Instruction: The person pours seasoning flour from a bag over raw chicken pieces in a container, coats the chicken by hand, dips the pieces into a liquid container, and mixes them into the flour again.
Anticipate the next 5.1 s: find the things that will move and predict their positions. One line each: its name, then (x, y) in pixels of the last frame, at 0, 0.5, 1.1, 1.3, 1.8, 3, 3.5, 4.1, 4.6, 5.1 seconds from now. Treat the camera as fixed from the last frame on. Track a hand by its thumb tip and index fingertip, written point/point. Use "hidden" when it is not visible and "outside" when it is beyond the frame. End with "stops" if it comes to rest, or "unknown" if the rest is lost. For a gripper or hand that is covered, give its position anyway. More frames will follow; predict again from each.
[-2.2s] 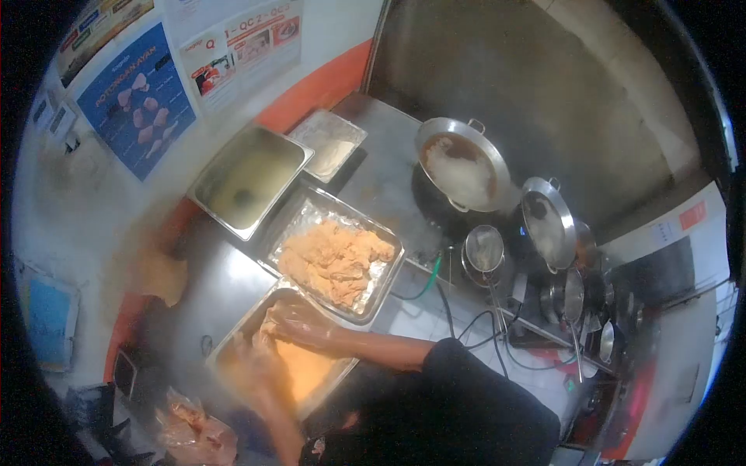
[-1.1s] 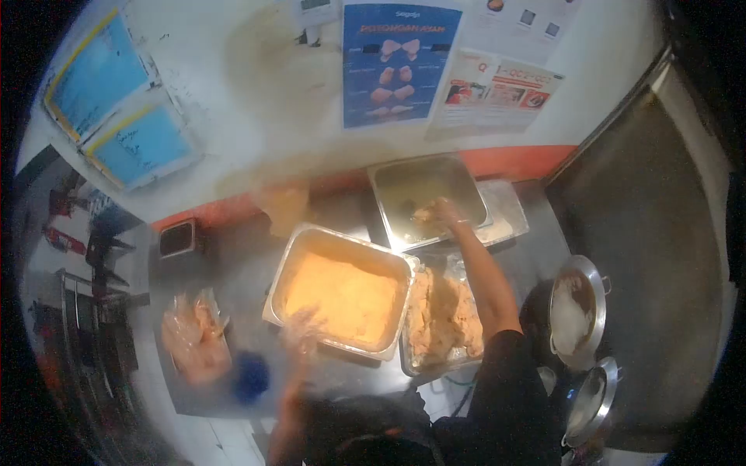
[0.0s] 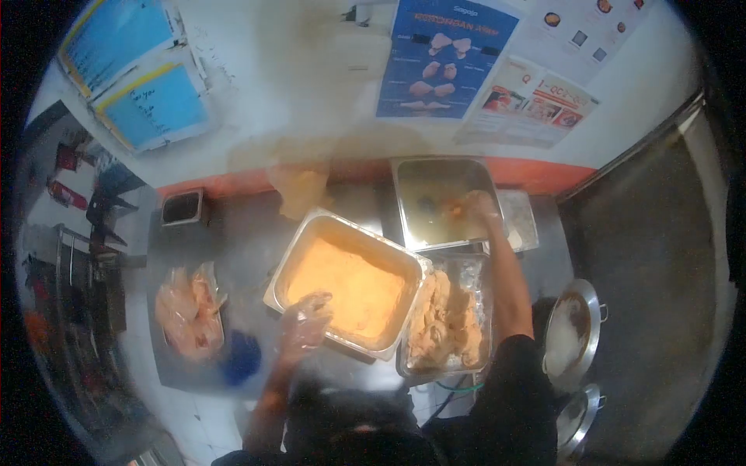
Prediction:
steel pan of seasoned flour: (347, 284) (346, 300) (348, 311) (350, 312) (354, 309) (355, 312) (354, 310) (352, 307) stops
handful of floured chicken pieces: (462, 207) (474, 194) (467, 214) (417, 258) (326, 297) stops
handful of floured chicken pieces: hidden hidden hidden hidden (447, 293) (452, 286) (479, 281) (453, 220) (460, 194) (464, 201)
left hand: (324, 312)/(324, 299) (375, 365)/(370, 354) (368, 371)/(367, 362) (325, 353)/(326, 348) (312, 351)/(295, 336) (331, 356)/(323, 349) (339, 356)/(331, 344) (337, 354)/(326, 334) (337, 351)/(329, 335) (334, 351)/(322, 335)
right hand: (458, 205)/(464, 201) (478, 183)/(482, 186) (472, 201)/(468, 203) (431, 244)/(422, 234) (419, 291)/(421, 283) (447, 289)/(451, 283) (479, 276)/(480, 271) (448, 214)/(456, 210) (470, 180)/(477, 182) (472, 185)/(481, 185)

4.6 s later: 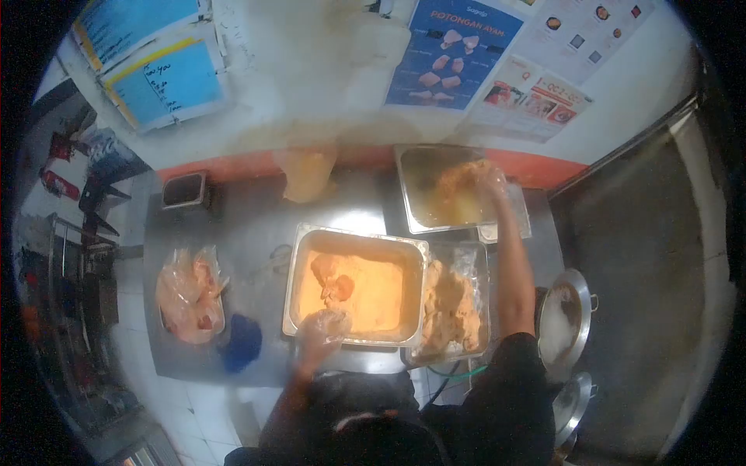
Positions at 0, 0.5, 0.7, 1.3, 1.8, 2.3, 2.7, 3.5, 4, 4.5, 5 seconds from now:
handful of floured chicken pieces: (462, 179) (467, 185) (458, 198) (352, 285) (352, 285) (352, 285) (352, 285) (352, 285) (352, 285) (352, 285) hidden
handful of floured chicken pieces: hidden hidden hidden (439, 276) (442, 268) (438, 303) (476, 232) (464, 183) (464, 186) (412, 254) (358, 285)
right hand: (470, 168)/(476, 170) (473, 171)/(481, 172) (465, 187)/(467, 184) (439, 271)/(443, 265) (441, 275)/(446, 262) (440, 307)/(438, 302) (493, 231)/(490, 224) (460, 174)/(457, 176) (467, 162)/(470, 171) (466, 224)/(465, 218) (462, 275)/(465, 273)

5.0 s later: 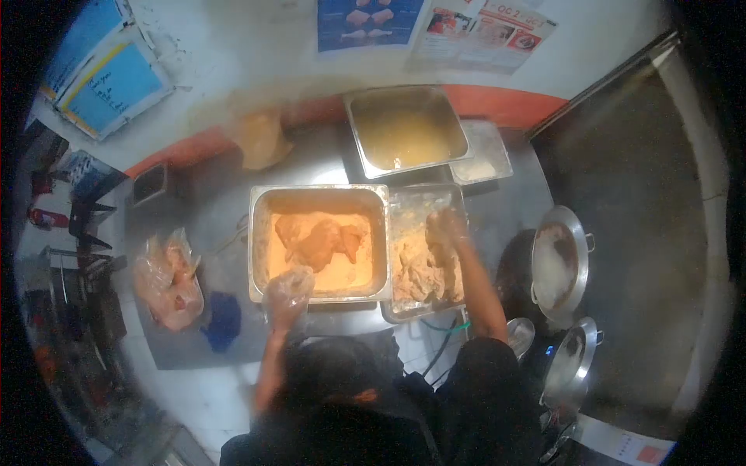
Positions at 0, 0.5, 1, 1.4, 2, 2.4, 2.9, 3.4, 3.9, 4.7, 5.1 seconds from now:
handful of floured chicken pieces: (438, 228) (431, 260) (435, 272) (440, 249) (415, 135) (423, 118) (430, 112) (365, 173) (297, 227) stops
right hand: (437, 219)/(440, 217) (428, 268)/(431, 247) (433, 284)/(437, 263) (433, 245)/(435, 234) (406, 133)/(414, 126) (416, 105)/(423, 106) (426, 92)/(432, 100) (380, 160)/(386, 145) (395, 275)/(397, 270) (390, 285)/(391, 279) (407, 278)/(411, 271)

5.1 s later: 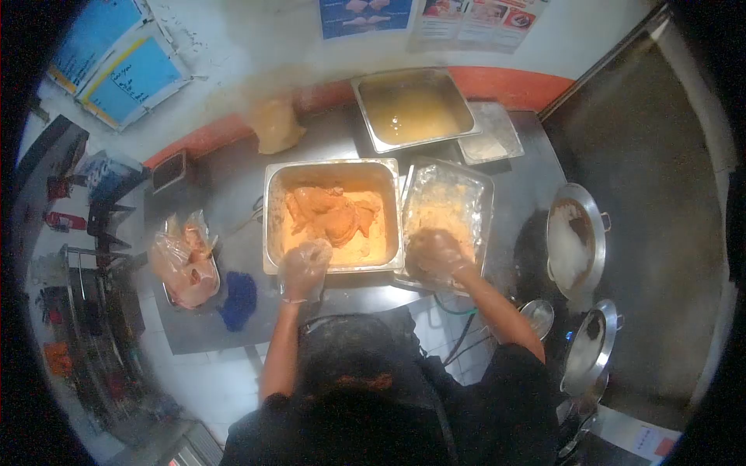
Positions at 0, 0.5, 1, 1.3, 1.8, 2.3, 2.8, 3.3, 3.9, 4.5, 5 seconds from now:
steel pan of seasoned flour: (333, 217) (332, 215) (331, 213) (329, 208) (329, 213) (322, 217) (313, 213) (317, 228) stops
plastic bag of seasoning flour: (275, 126) (275, 126) (275, 126) (275, 126) (275, 126) (275, 126) (272, 121) (288, 117) (290, 172) (334, 161) (280, 162)
handful of floured chicken pieces: (424, 247) (473, 151) (436, 127) (446, 118) (452, 101) (414, 146) (362, 216) (362, 216) (362, 216) hidden hidden
left hand: (327, 252)/(322, 248) (327, 252)/(324, 247) (321, 251)/(317, 243) (326, 251)/(320, 240) (323, 254)/(319, 244) (318, 260)/(307, 244) (278, 282)/(275, 269) (218, 276)/(215, 258) (244, 206)/(242, 181) (277, 193)/(275, 142) (223, 198)/(226, 173)
right hand: (419, 248)/(424, 242) (469, 136)/(473, 137) (417, 110)/(427, 112) (424, 96)/(431, 101) (433, 78)/(445, 83) (383, 114)/(382, 111) (267, 110)/(276, 101) (260, 100)/(266, 93) (304, 164)/(309, 159) (386, 194)/(383, 185) (293, 160)/(296, 155)

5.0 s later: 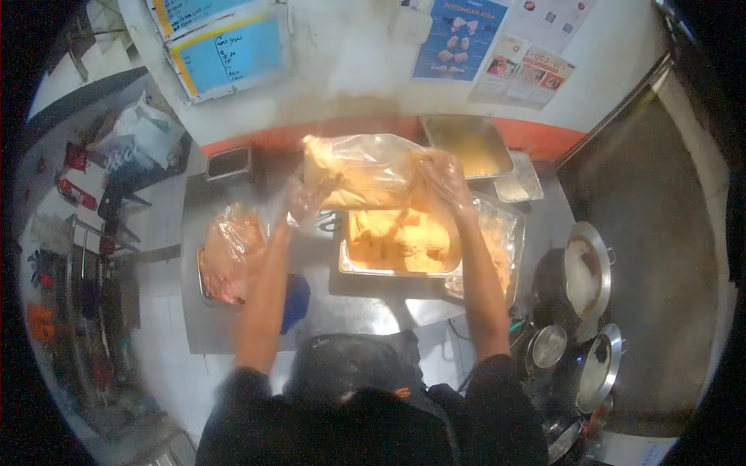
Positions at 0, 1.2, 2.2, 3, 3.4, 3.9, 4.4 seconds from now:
plastic bag of seasoning flour: (364, 172) (356, 137) (367, 131) stops
left hand: (320, 189)/(323, 169) (356, 193)/(365, 189) (382, 232)/(366, 226) (370, 249)/(374, 264) (377, 253)/(372, 255) (377, 244)/(369, 257) (369, 252)/(356, 262)
right hand: (418, 163)/(416, 160) (362, 110)/(363, 108) (406, 212)/(416, 230) (421, 245)/(418, 243) (429, 249)/(426, 249) (423, 244)/(423, 243) (425, 246)/(426, 259)

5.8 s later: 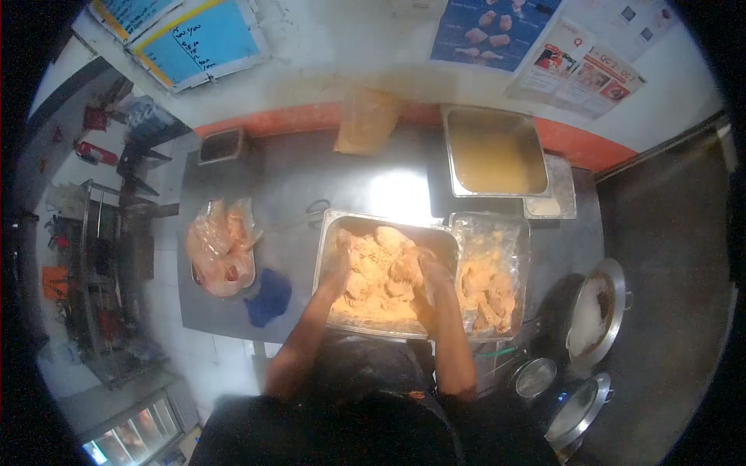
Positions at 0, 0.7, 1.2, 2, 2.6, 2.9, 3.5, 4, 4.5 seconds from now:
left hand: (348, 243)/(354, 246) (347, 240)/(343, 242) (352, 254)/(348, 259) (348, 268)/(339, 258) (363, 273)/(366, 265) (368, 276)/(369, 267) (360, 270)/(364, 263) (353, 267)/(357, 266) (366, 259)/(358, 242)
right hand: (416, 243)/(411, 256) (409, 237)/(415, 236) (417, 252)/(426, 263) (409, 271)/(411, 283) (412, 287)/(423, 287) (410, 291)/(416, 287) (405, 272)/(412, 285) (413, 269)/(416, 281) (410, 255)/(415, 262)

